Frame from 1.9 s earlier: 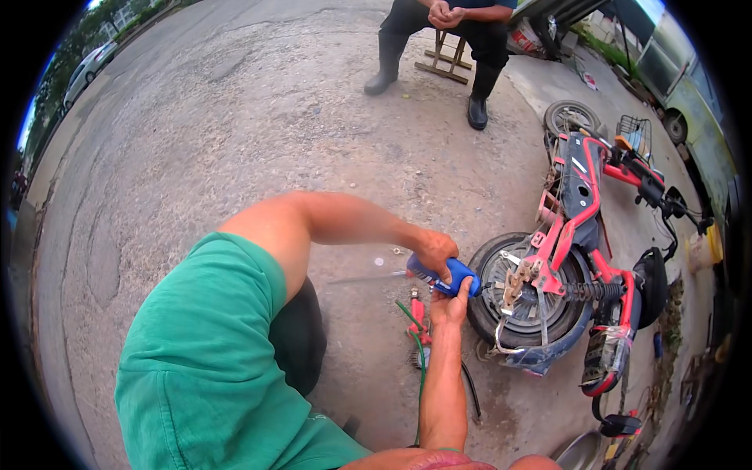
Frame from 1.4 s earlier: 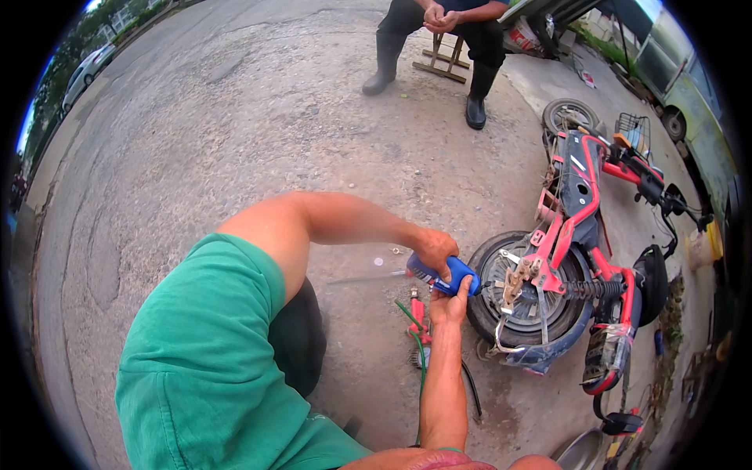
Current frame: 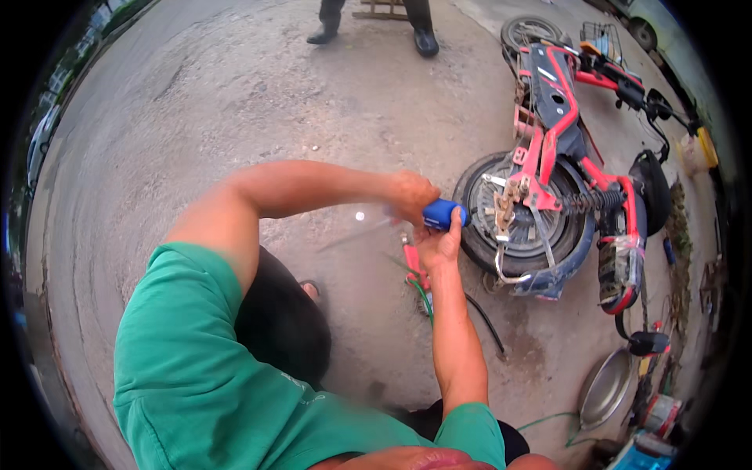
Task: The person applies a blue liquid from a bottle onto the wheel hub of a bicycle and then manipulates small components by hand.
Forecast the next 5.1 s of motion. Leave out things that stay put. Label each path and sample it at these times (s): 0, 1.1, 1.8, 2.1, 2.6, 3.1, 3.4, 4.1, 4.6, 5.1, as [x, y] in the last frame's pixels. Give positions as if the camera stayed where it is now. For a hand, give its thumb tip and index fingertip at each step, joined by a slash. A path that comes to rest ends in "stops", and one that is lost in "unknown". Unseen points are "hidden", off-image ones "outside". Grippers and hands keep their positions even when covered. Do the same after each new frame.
left hand: [417, 224]/[420, 205] [419, 228]/[416, 207] [418, 228]/[415, 205] [423, 230]/[416, 207] [430, 229]/[423, 206] [442, 219]/[427, 226] [439, 221]/[427, 221] [440, 224]/[428, 221] [423, 236]/[424, 206] [417, 226]/[426, 204]

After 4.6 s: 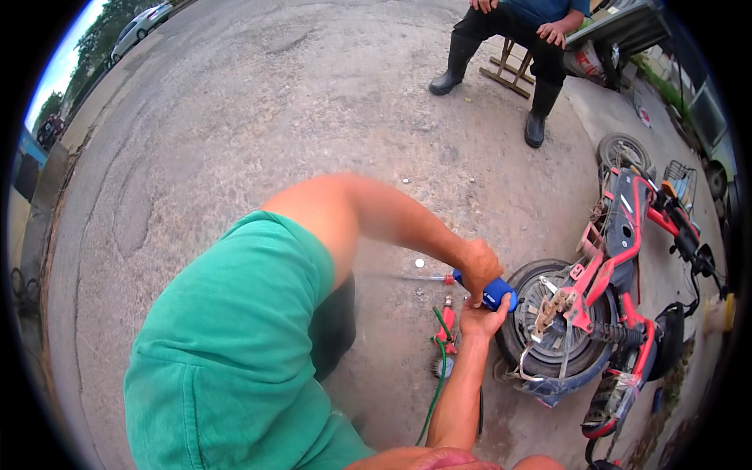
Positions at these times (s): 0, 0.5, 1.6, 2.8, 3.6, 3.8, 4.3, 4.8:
left hand: [474, 301]/[485, 276] [472, 290]/[487, 274] [493, 292]/[472, 290] [484, 289]/[481, 277] [469, 287]/[487, 269] [468, 285]/[486, 270] [476, 278]/[485, 270] [477, 273]/[488, 266]
right hand: [509, 295]/[493, 284] [511, 294]/[492, 286] [508, 296]/[491, 286] [506, 293]/[493, 281] [506, 291]/[488, 281] [507, 291]/[486, 281] [502, 296]/[483, 286] [496, 313]/[496, 311]

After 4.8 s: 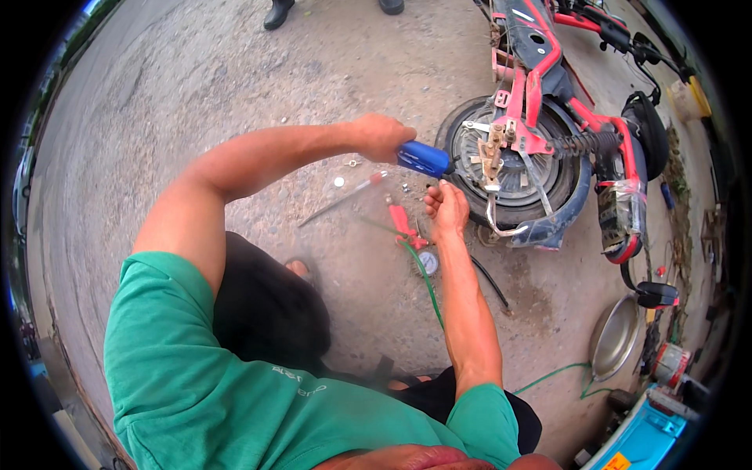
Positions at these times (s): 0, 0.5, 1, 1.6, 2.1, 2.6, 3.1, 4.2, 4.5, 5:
right hand: [441, 183]/[442, 182] [452, 190]/[476, 176] [457, 194]/[475, 179] unknown

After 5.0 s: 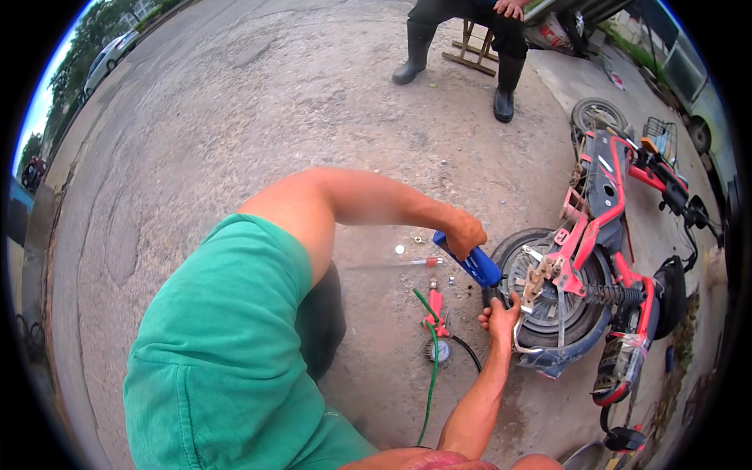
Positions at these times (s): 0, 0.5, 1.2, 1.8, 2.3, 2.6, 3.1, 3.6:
left hand: [461, 256]/[467, 247] [452, 271]/[456, 268] [466, 271]/[453, 273] [454, 270]/[457, 250] [456, 267]/[462, 250] stops

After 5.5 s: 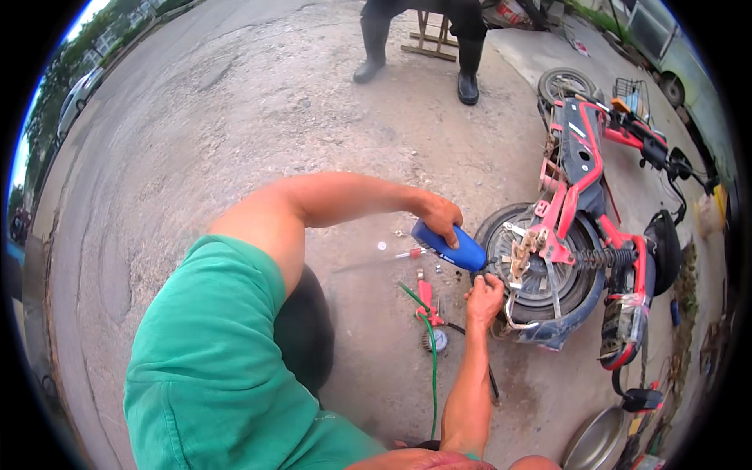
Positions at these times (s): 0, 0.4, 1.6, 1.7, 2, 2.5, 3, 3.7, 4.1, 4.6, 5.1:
left hand: [454, 245]/[449, 230] [456, 254]/[458, 235] [440, 250]/[447, 234] [439, 250]/[447, 234] [439, 252]/[450, 235] [438, 245]/[448, 229] [438, 242]/[443, 228] stops
right hand: [478, 276]/[485, 274] [468, 254]/[445, 255] [482, 268]/[481, 275] [483, 269]/[483, 276] [486, 278]/[484, 286] [482, 284]/[504, 275] [482, 285]/[504, 273] [482, 284]/[499, 271] [482, 285]/[497, 272] [481, 285]/[496, 272] [482, 280]/[501, 267]

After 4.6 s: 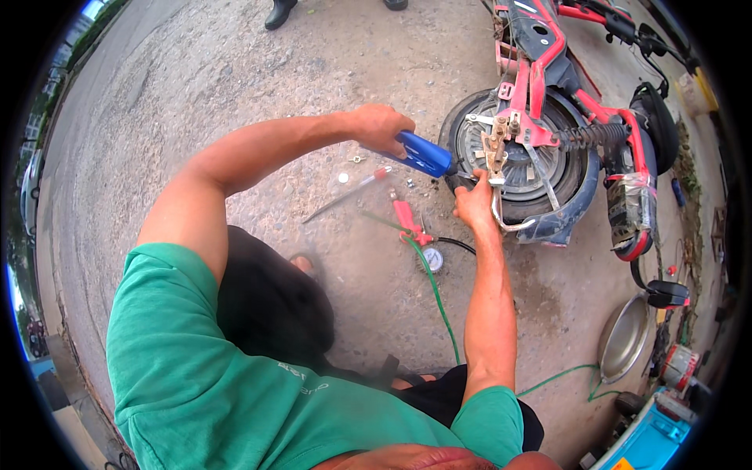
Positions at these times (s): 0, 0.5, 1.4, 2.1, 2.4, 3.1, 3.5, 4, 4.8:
left hand: [400, 153]/[403, 137] [403, 153]/[405, 139] [417, 152]/[403, 141] [415, 152]/[404, 145] [412, 155]/[406, 141] [396, 168]/[415, 141] [395, 166]/[413, 144] [395, 176]/[411, 144] [408, 170]/[407, 148]
right hand: [463, 190]/[477, 172] [463, 185]/[481, 166] [417, 163]/[406, 158] [416, 162]/[408, 160] [416, 163]/[406, 161] [426, 161]/[410, 165] stops

